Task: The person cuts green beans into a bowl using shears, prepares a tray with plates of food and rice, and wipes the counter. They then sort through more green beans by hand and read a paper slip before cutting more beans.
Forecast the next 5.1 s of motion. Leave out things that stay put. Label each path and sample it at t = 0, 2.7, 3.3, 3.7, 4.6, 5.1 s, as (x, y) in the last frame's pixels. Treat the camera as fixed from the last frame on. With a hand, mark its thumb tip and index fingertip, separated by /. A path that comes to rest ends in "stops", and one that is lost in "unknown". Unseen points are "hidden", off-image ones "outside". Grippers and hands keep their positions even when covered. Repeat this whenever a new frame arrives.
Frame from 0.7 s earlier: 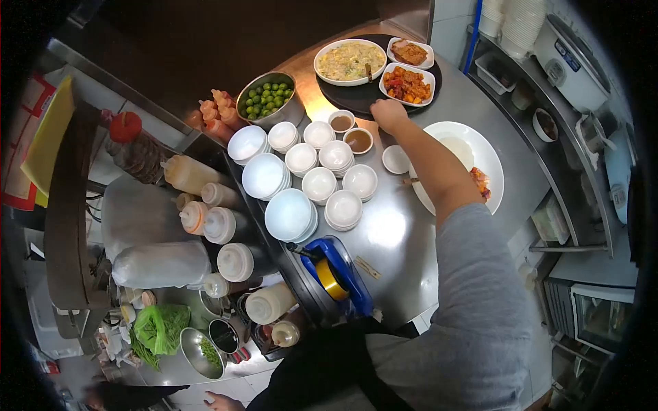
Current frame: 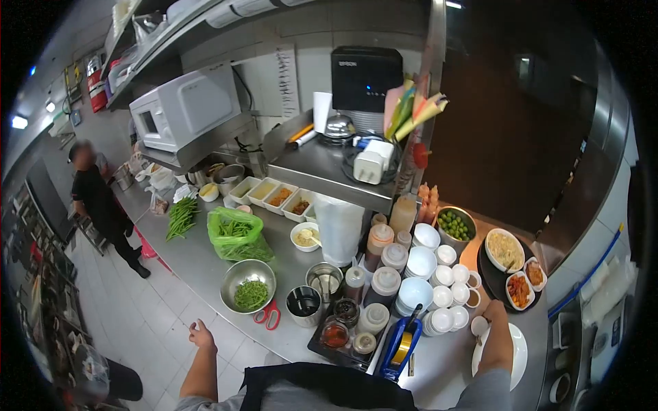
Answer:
small clear sauce squeeze bottle: (403, 240) (493, 314) (493, 314) (493, 314) (411, 235) hidden
right hand: (485, 316)/(490, 312) (504, 316)/(496, 307) (503, 310)/(496, 309) (504, 317)/(497, 307) (406, 244)/(404, 232) (416, 261)/(415, 260)

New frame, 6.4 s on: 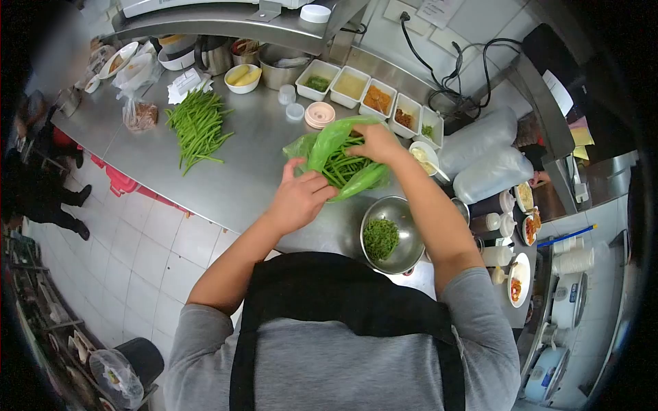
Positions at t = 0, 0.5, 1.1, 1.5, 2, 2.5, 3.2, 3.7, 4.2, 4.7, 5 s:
green plastic bag of beans: (342, 159) (346, 156) (351, 156) (348, 156) (360, 163) (362, 165) (364, 167) (364, 167) (372, 167) (387, 170) (387, 170)
bunch of green beans: hidden hidden hidden (332, 159) (356, 140) (375, 126) (358, 125) (343, 112) (296, 95) (328, 123) (340, 119)
left hand: (320, 200)/(335, 192) (319, 191)/(332, 184) (333, 181)/(332, 163) (311, 173)/(319, 143) (344, 158)/(341, 124) (333, 144)/(333, 131) (378, 130)/(372, 120) (361, 98)/(355, 98) (291, 64)/(290, 73) (359, 118)/(337, 102) (376, 131)/(359, 104)
right hand: (352, 163)/(351, 132) (356, 161)/(345, 140) (352, 173)/(332, 137) (343, 160)/(334, 137) (373, 150)/(371, 128) (386, 140)/(389, 123) (347, 146)/(370, 115) (350, 152)/(359, 134) (362, 135)/(373, 115) (378, 136)/(366, 128) (389, 141)/(370, 125)

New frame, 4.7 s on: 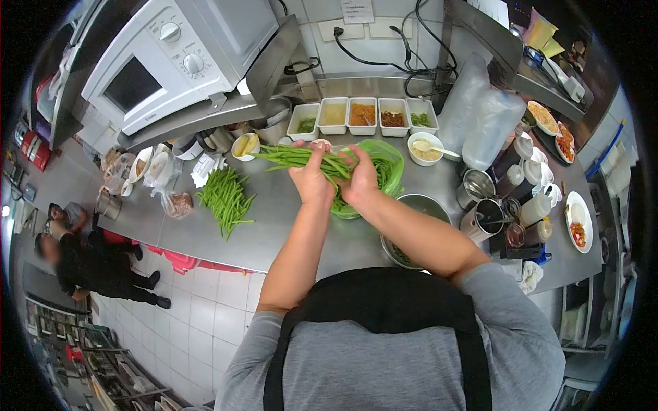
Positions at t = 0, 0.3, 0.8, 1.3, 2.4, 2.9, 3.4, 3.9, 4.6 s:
bunch of green beans: (306, 160) (312, 154) (375, 220) (383, 247) (354, 208) (374, 205) (333, 190) (366, 199) (381, 202)
left hand: (322, 146)/(303, 141) (341, 149)/(320, 134) (377, 222)/(397, 228) (360, 217)/(413, 235) (357, 193)/(355, 186) (392, 211)/(377, 185) (335, 177)/(330, 170) (383, 199)/(366, 178) (396, 210)/(374, 179)
right hand: (357, 150)/(345, 148) (366, 150)/(342, 145) (386, 158)/(348, 161) (394, 183)/(354, 212) (384, 188)/(362, 191) (386, 195)/(368, 193) (379, 222)/(378, 201) (378, 194)/(359, 191) (391, 205)/(375, 199)

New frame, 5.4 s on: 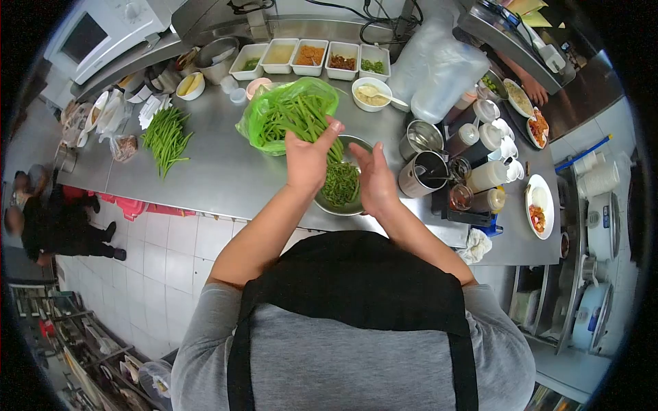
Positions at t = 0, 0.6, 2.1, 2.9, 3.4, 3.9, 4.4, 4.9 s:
bunch of green beans: (311, 127) (347, 149) (323, 173) (306, 167) (315, 162) (317, 164) (314, 162) (316, 169)
red-handled kitchen shears: hidden hidden hidden (410, 240) (360, 213) (366, 214) (369, 213) (363, 212)
left hand: (338, 125)/(329, 118) (380, 161)/(354, 131) (333, 198)/(340, 177) (318, 178)/(316, 181) (326, 169)/(324, 172) (328, 174)/(325, 173) (327, 171)/(323, 174) (325, 184)/(322, 183)
right hand: (378, 144)/(349, 146) (369, 154)/(347, 147) (353, 158)/(362, 148) (410, 261)/(411, 254) (360, 238)/(366, 236) (369, 233)/(369, 238) (373, 234)/(372, 238) (368, 229)/(367, 236)

